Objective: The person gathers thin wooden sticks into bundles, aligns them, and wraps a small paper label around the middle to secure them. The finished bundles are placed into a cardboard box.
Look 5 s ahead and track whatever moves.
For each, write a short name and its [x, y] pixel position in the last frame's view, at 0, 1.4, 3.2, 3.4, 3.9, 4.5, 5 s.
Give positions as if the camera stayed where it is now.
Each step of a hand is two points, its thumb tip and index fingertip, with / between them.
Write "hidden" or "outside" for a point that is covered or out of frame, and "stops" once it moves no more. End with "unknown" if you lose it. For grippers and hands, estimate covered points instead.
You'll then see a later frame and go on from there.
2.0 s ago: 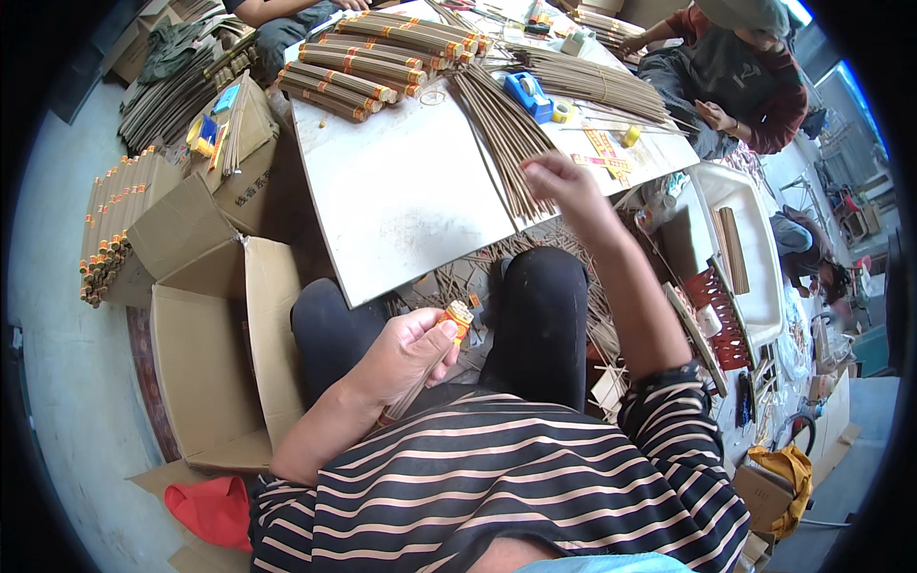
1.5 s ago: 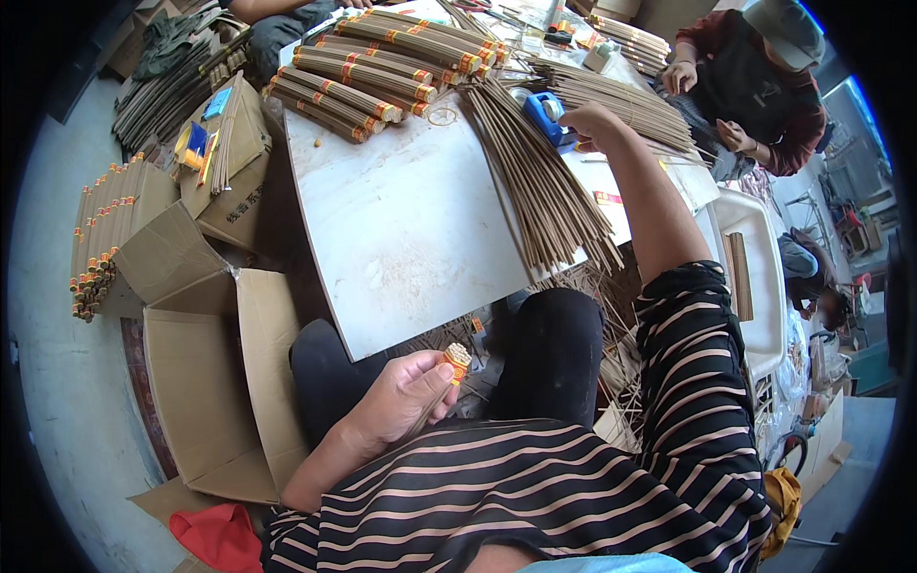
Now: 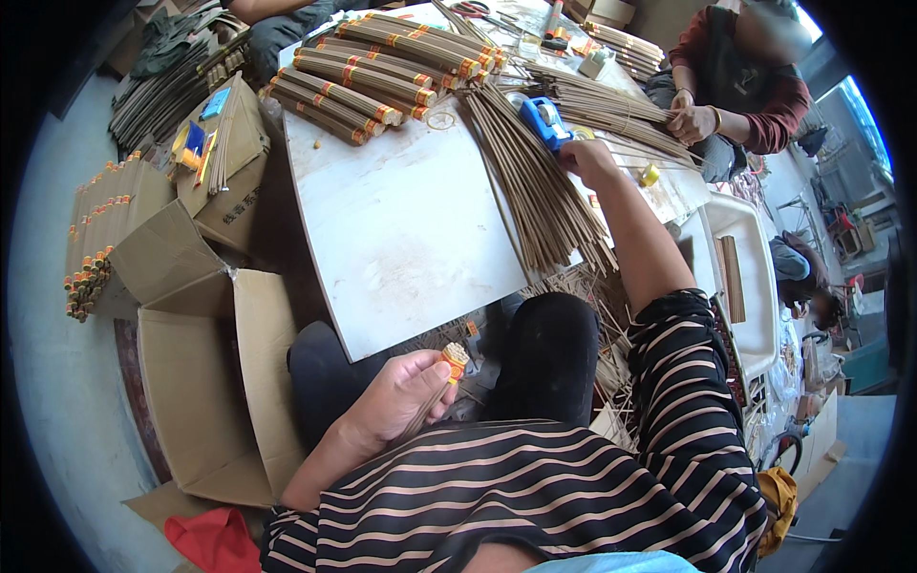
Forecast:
bundle of thin wooden sticks: [417, 413] [389, 476] [390, 475] [391, 473] [382, 484] [315, 362] [321, 283]
left hand: [446, 362]/[459, 372] [438, 427]/[439, 403] [396, 407]/[450, 372] [392, 400]/[450, 368] [379, 405]/[441, 378] [308, 258]/[279, 266] [347, 188]/[323, 206]
right hand: [562, 151]/[566, 155] [439, 433]/[447, 418] [434, 427]/[447, 401] [436, 423]/[449, 402] [431, 417]/[431, 405] [482, 350]/[482, 349] [480, 344]/[479, 342]

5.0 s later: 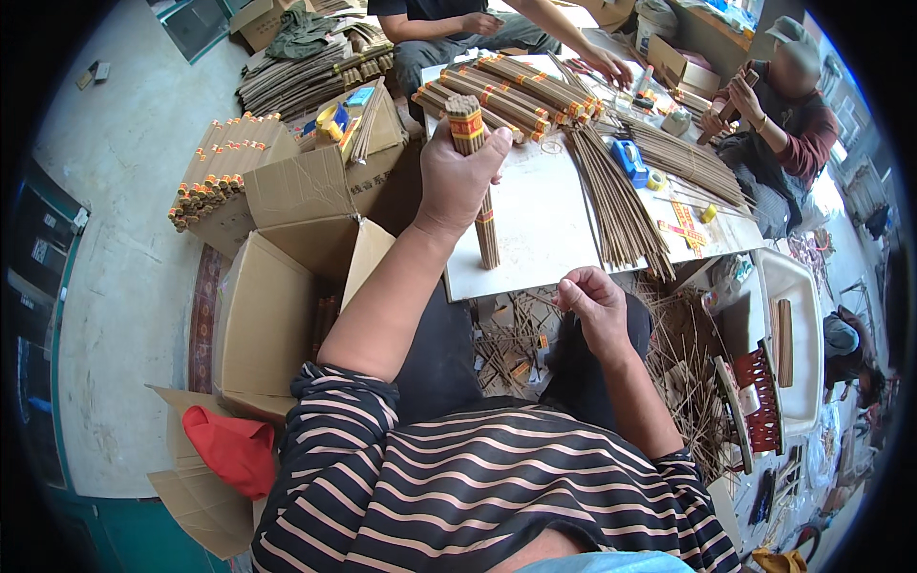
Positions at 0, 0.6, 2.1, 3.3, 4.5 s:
bundle of thin wooden sticks: [477, 186] [570, 252] [488, 292] [488, 192] [485, 153]
left hand: [509, 136]/[494, 141] [439, 205]/[465, 218] [471, 173]/[470, 158] [541, 170]/[510, 135] [522, 115]/[507, 131]
right hand: [563, 284]/[562, 286] [548, 237]/[558, 209] [459, 306]/[475, 303] [473, 237]/[480, 202] [468, 194]/[477, 173]

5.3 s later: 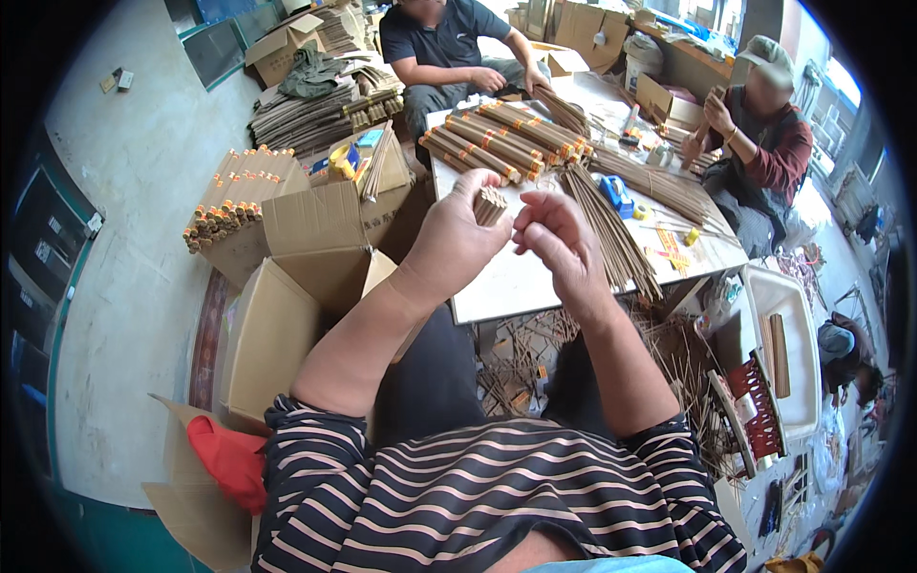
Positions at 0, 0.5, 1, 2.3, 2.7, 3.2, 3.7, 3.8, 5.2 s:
bundle of thin wooden sticks: [490, 215] [454, 407] [488, 395] [504, 349] [509, 350] [509, 348] [499, 368] [491, 381] [489, 387]
red and yellow paper label: [671, 249] [671, 249] [671, 249] [671, 249] [664, 244] [665, 259] [590, 329] [568, 343] [545, 333]
left hand: [512, 217]/[496, 179] [536, 350]/[540, 346] [524, 329]/[536, 353] [525, 304]/[534, 330] [531, 305]/[538, 331] [532, 302]/[539, 327] [535, 309]/[543, 332] [536, 315]/[545, 336] [522, 316]/[538, 342]
right hand: [515, 238]/[515, 207] [531, 308]/[531, 318] [537, 333]/[529, 332] [670, 267]/[670, 262] [660, 255]/[664, 246] [659, 252]/[662, 248] [575, 306]/[574, 314] [547, 325]/[553, 337] [533, 325]/[543, 324]

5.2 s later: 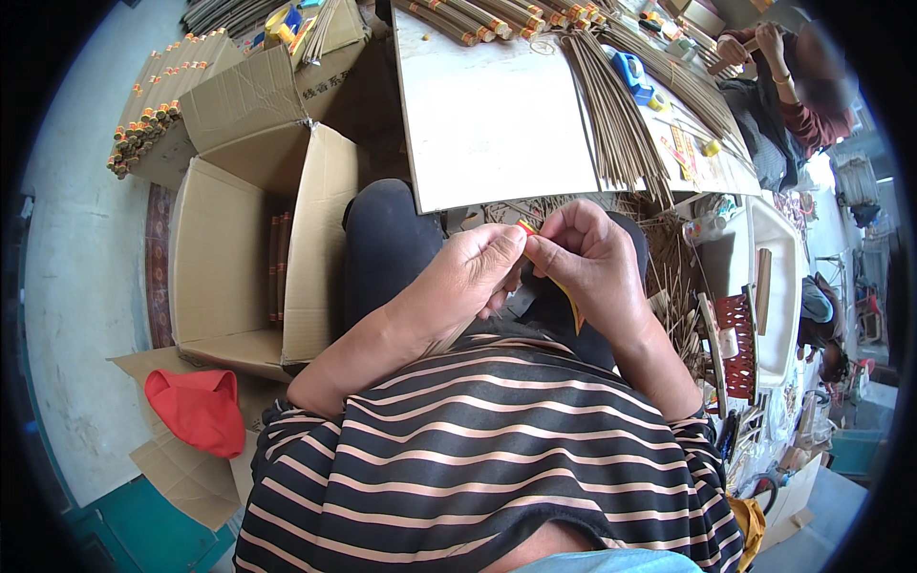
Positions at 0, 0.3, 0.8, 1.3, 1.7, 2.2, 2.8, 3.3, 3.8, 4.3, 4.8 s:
bundle of thin wooden sticks: [466, 324] [473, 313] [512, 268] [542, 269] [547, 276] [539, 286] [524, 269] [521, 263] [533, 261] [539, 267] [544, 291]
red and yellow paper label: [552, 265] [541, 249] [535, 237] [554, 252] [549, 250] [540, 242] [551, 259] [544, 248] [533, 241] [541, 249] [545, 261]
left hand: [516, 229]/[533, 260] [516, 227]/[534, 263] [525, 238]/[532, 250] [545, 259]/[542, 226] [553, 266]/[519, 212] [552, 258]/[538, 234] [539, 244]/[513, 221] [538, 245]/[503, 212] [545, 256]/[497, 200] [550, 263]/[503, 205] [558, 280]/[522, 226]
right hand: [530, 241]/[543, 238] [540, 244]/[548, 228] [538, 248]/[553, 253] [555, 264]/[542, 263] [560, 273]/[542, 266] [560, 270]/[541, 256] [545, 268]/[575, 271] [547, 250]/[581, 249] [554, 256]/[545, 270] [558, 266]/[539, 259] [563, 275]/[547, 270]

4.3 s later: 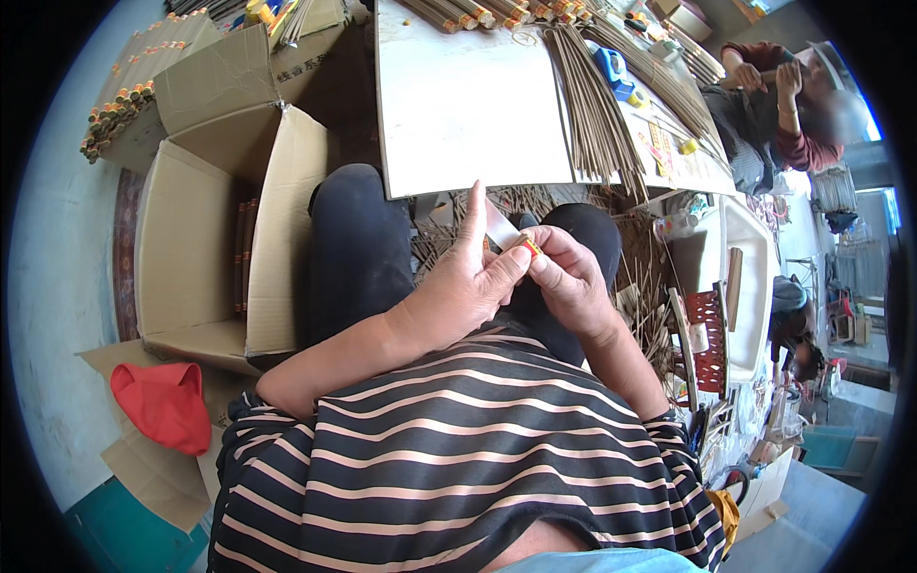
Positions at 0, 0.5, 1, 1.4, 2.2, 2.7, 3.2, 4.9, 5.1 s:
bundle of thin wooden sticks: [513, 255] [518, 280] [509, 303] [480, 317] [478, 288] [453, 310] [458, 308] [462, 233] [459, 234]
red and yellow paper label: [516, 236] [519, 249] [534, 273] [537, 289] [511, 245] [514, 249] [516, 242] [504, 204] [501, 201]
left hand: [525, 251]/[477, 191] [533, 268]/[496, 214] [528, 270]/[506, 223] [518, 253]/[520, 234] [506, 237]/[500, 233] [499, 228]/[516, 253] [505, 230]/[516, 256] [501, 192]/[502, 219] [499, 190]/[500, 217]
right hand: [533, 254]/[513, 247] [538, 264]/[522, 258] [539, 274]/[528, 270] [545, 277]/[531, 277] [516, 253]/[517, 263] [517, 260]/[524, 259] [516, 258]/[519, 236] [626, 96]/[625, 98] [624, 97]/[623, 99]

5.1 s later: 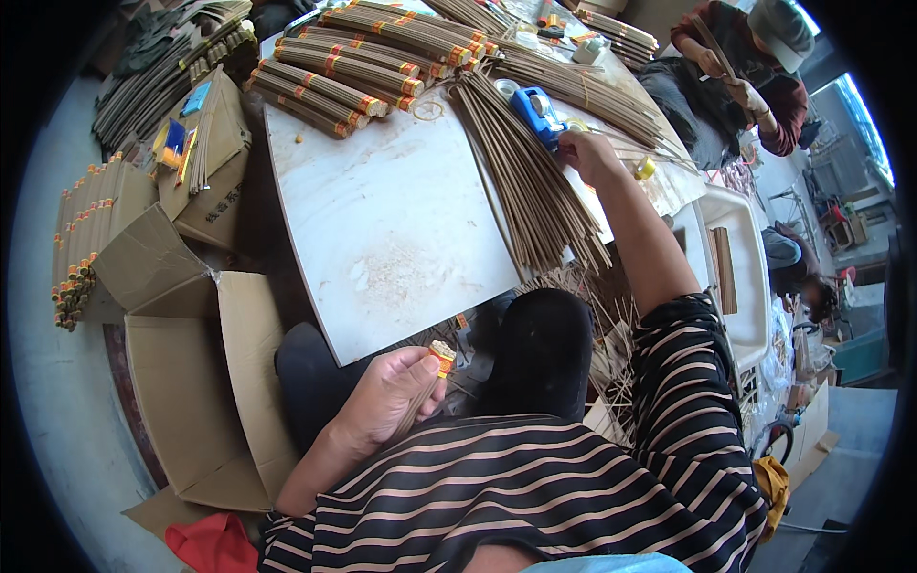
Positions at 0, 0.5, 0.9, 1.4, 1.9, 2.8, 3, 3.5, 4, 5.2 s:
bundle of thin wooden sticks: [408, 413] [397, 411] [382, 452] [390, 447] [396, 431] [392, 455] [388, 468] [387, 471] [394, 482] [301, 509]
red and yellow paper label: [441, 361] [428, 348] [414, 370] [416, 387] [420, 379] [418, 389] [417, 400] [419, 408] [428, 424] [129, 436]
left hand: [434, 354]/[446, 374] [421, 346]/[435, 361] [416, 383]/[431, 375] [435, 402]/[433, 384] [432, 396]/[426, 374] [403, 395]/[428, 404] [393, 402]/[427, 411] [387, 391]/[431, 410] [402, 395]/[448, 426] [96, 434]/[137, 427]
right hand: [559, 132]/[558, 135] [576, 133]/[573, 134] [458, 393]/[461, 390] [430, 411]/[438, 404] [427, 401]/[444, 395] [421, 409]/[456, 405] [421, 418]/[448, 399] [430, 414]/[444, 406] [441, 436]/[453, 414] [375, 516]/[374, 509]

